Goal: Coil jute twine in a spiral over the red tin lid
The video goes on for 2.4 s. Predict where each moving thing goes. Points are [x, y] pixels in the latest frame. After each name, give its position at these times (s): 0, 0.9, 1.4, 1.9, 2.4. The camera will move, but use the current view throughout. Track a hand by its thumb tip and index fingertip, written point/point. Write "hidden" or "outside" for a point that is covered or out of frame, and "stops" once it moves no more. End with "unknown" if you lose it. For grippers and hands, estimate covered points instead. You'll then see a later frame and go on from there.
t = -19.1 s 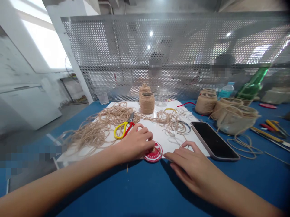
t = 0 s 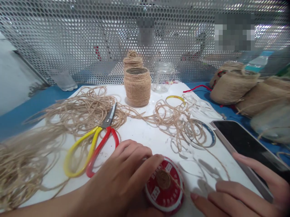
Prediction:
red tin lid: [164, 184] [159, 187] [159, 192] [162, 195] [162, 195]
jute twine strand: hidden [173, 186] [173, 190] [174, 192] [174, 192]
left hand: [163, 206]/[165, 163] [159, 202]/[150, 170] [166, 216]/[148, 181] [161, 203]/[162, 184] [161, 205]/[161, 190]

